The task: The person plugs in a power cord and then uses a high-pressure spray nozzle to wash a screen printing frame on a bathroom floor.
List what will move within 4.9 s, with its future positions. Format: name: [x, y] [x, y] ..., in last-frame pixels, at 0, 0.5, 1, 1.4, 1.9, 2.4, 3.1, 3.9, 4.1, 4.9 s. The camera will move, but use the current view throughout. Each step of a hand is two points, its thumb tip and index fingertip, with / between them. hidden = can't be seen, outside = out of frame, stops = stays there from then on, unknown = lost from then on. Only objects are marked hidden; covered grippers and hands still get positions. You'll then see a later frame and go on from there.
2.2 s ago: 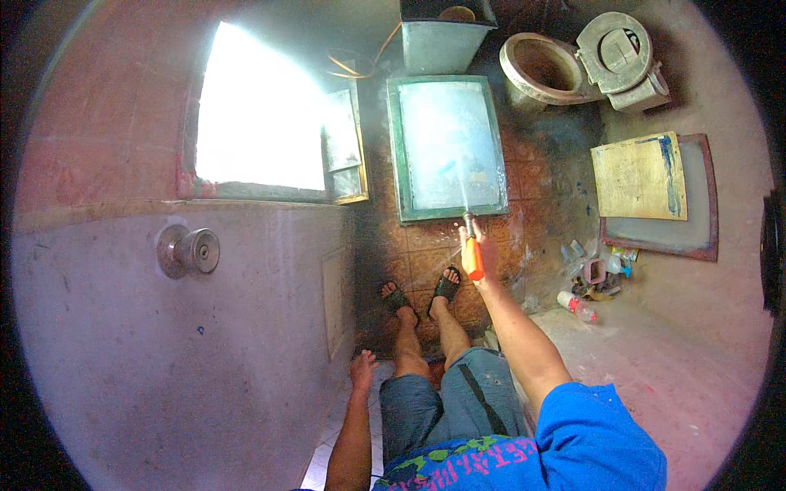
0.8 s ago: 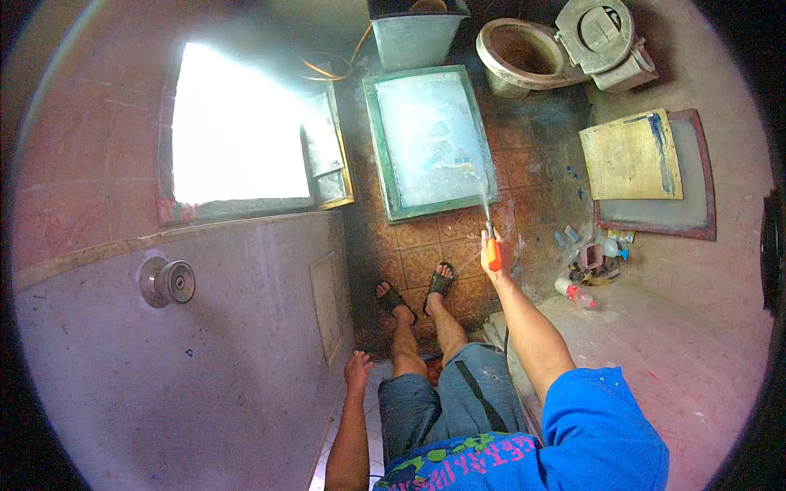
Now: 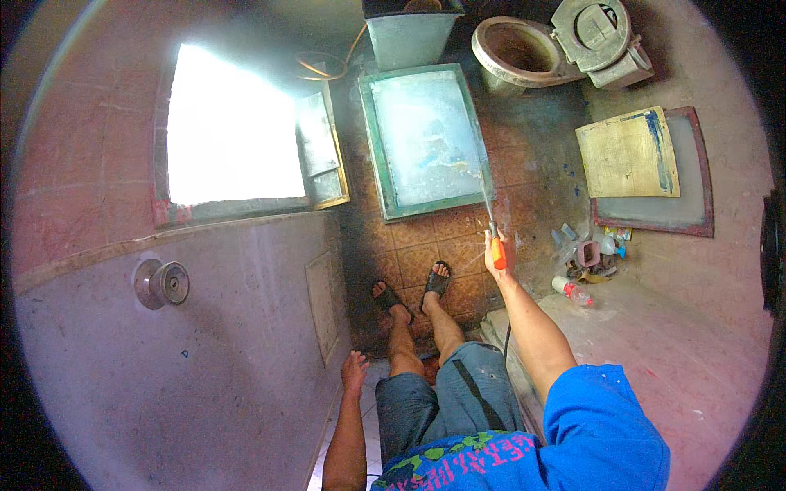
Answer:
spray gun with orange handle: [497, 248] [497, 238] [498, 234] [500, 232] [501, 225] [502, 221] [499, 237] [489, 246] [492, 243] [493, 241]
right hand: [487, 231]/[491, 229] [486, 220]/[488, 222] [486, 213]/[488, 213] [488, 213]/[492, 209] [488, 200]/[491, 197] [489, 194]/[491, 190] [486, 218]/[490, 216] [475, 222]/[481, 215] [477, 219]/[482, 213] [478, 212]/[485, 202]

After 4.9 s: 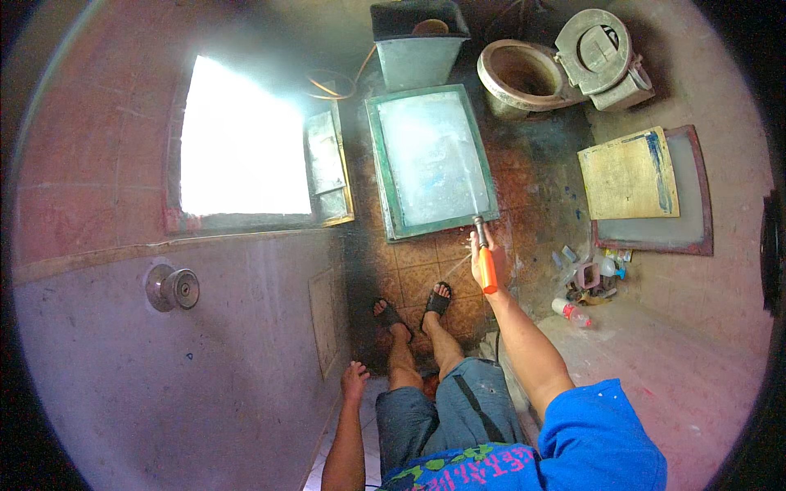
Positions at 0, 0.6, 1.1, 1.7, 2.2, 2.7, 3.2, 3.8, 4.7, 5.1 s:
spray gun with orange handle: [486, 261] [480, 266] [470, 258] [516, 235] [511, 217] [541, 228] [565, 332] [539, 323] [480, 328] [473, 300]
green screen printing frame: [431, 160] [431, 160] [431, 160] [431, 160] [432, 174] [458, 171] [467, 287] [448, 341] [420, 236] [417, 222]
left hand: [351, 362]/[360, 363] [354, 362]/[363, 364] [375, 300]/[378, 305] [387, 248]/[377, 250] [397, 215]/[387, 223] [384, 209]/[388, 228] [379, 346]/[380, 365] [374, 335]/[366, 348] [418, 214]/[403, 198] [427, 217]/[406, 197]
right hand: [472, 233]/[480, 224] [461, 241]/[469, 228] [454, 230]/[462, 217] [509, 217]/[508, 226] [501, 200]/[505, 210] [525, 212]/[528, 209] [561, 313]/[558, 320] [536, 303]/[543, 301] [470, 300]/[478, 286] [463, 275]/[471, 264]

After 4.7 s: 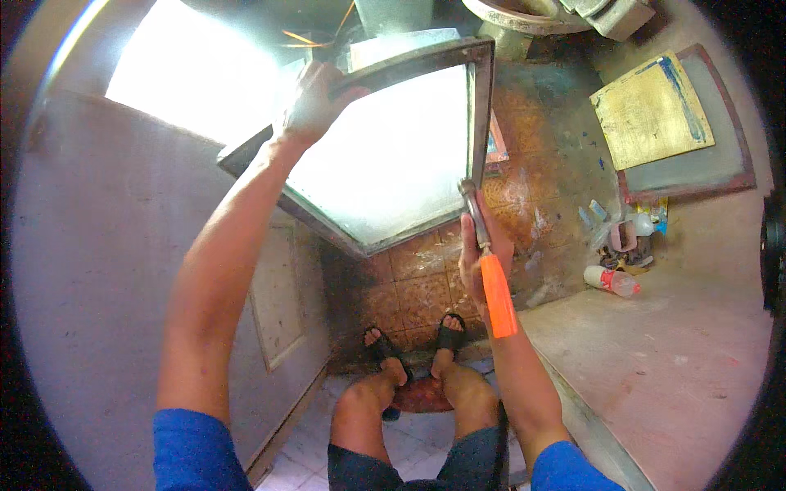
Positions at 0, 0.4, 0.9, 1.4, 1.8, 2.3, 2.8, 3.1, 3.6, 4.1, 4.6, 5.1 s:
spray gun with orange handle: [491, 273] [474, 230] [449, 220] [444, 220] [449, 214] [445, 217] [424, 225] [414, 233] [399, 238] [405, 231] [395, 243] [350, 260]
green screen printing frame: [383, 150] [385, 140] [372, 132] [368, 116] [371, 120] [366, 120] [370, 122] [369, 120] [364, 121] [361, 118] [364, 117] [372, 117]
left hand: [361, 91]/[341, 79] [369, 83]/[340, 68] [354, 99]/[318, 78] [346, 64]/[313, 44] [348, 74]/[316, 51] [341, 83]/[311, 59] [345, 91]/[313, 64] [349, 89]/[317, 62] [328, 96]/[302, 71] [285, 105]/[267, 83] [291, 98]/[270, 81] [294, 103]/[273, 94]
right hand: [465, 221]/[477, 197] [448, 183]/[459, 162] [422, 193]/[434, 168] [419, 189]/[429, 165] [427, 185]/[437, 164] [421, 187]/[433, 166] [395, 202]/[402, 175] [384, 211]/[389, 183] [371, 215]/[374, 189] [377, 211]/[381, 184] [363, 224]/[365, 199] [326, 244]/[317, 220]

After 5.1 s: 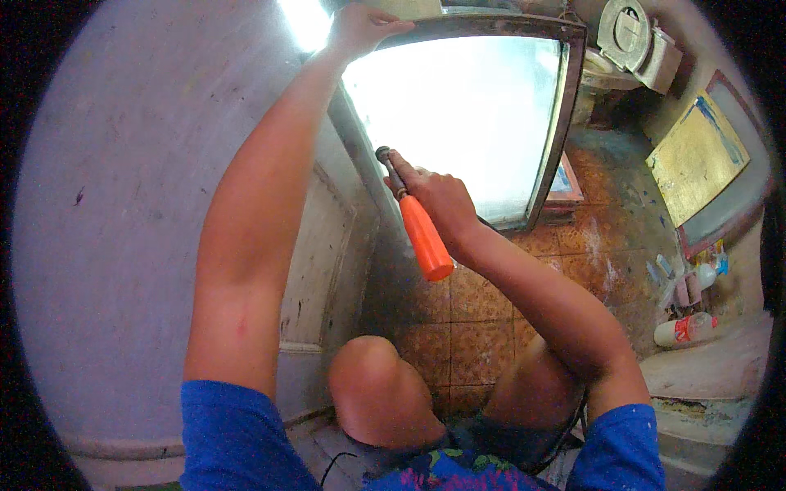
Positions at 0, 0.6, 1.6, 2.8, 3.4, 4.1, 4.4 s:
spray gun with orange handle: [418, 221] [416, 217] [413, 226] [416, 245] [416, 253] stops
right hand: [395, 186]/[393, 154] [395, 184]/[396, 157] [400, 200]/[398, 173] [416, 224]/[402, 191] [416, 234]/[403, 203] [421, 235]/[407, 202] [416, 233]/[400, 200]

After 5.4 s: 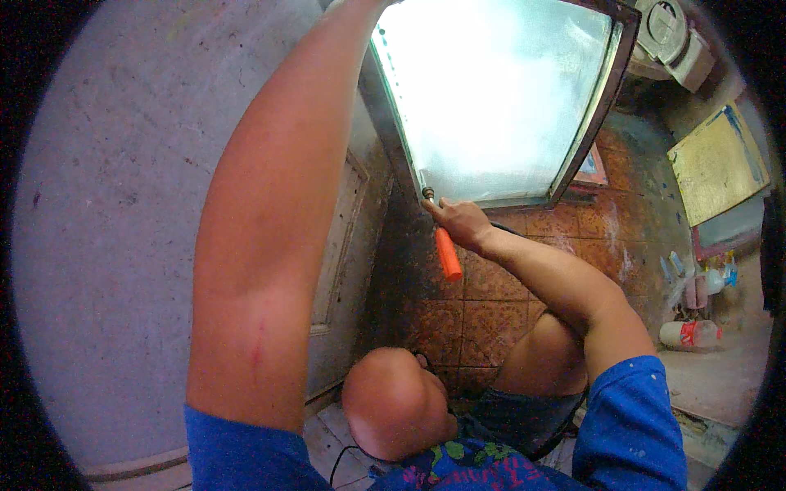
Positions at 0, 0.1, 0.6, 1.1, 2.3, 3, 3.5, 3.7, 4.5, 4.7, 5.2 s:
right hand: [444, 216]/[426, 200] [443, 216]/[426, 199] [443, 218]/[423, 200] [443, 216]/[424, 199] [444, 220]/[427, 204] [444, 223]/[428, 209] [444, 223]/[428, 211] [445, 224]/[429, 209] [448, 230]/[432, 218] [448, 228]/[432, 216] [449, 226]/[431, 211]

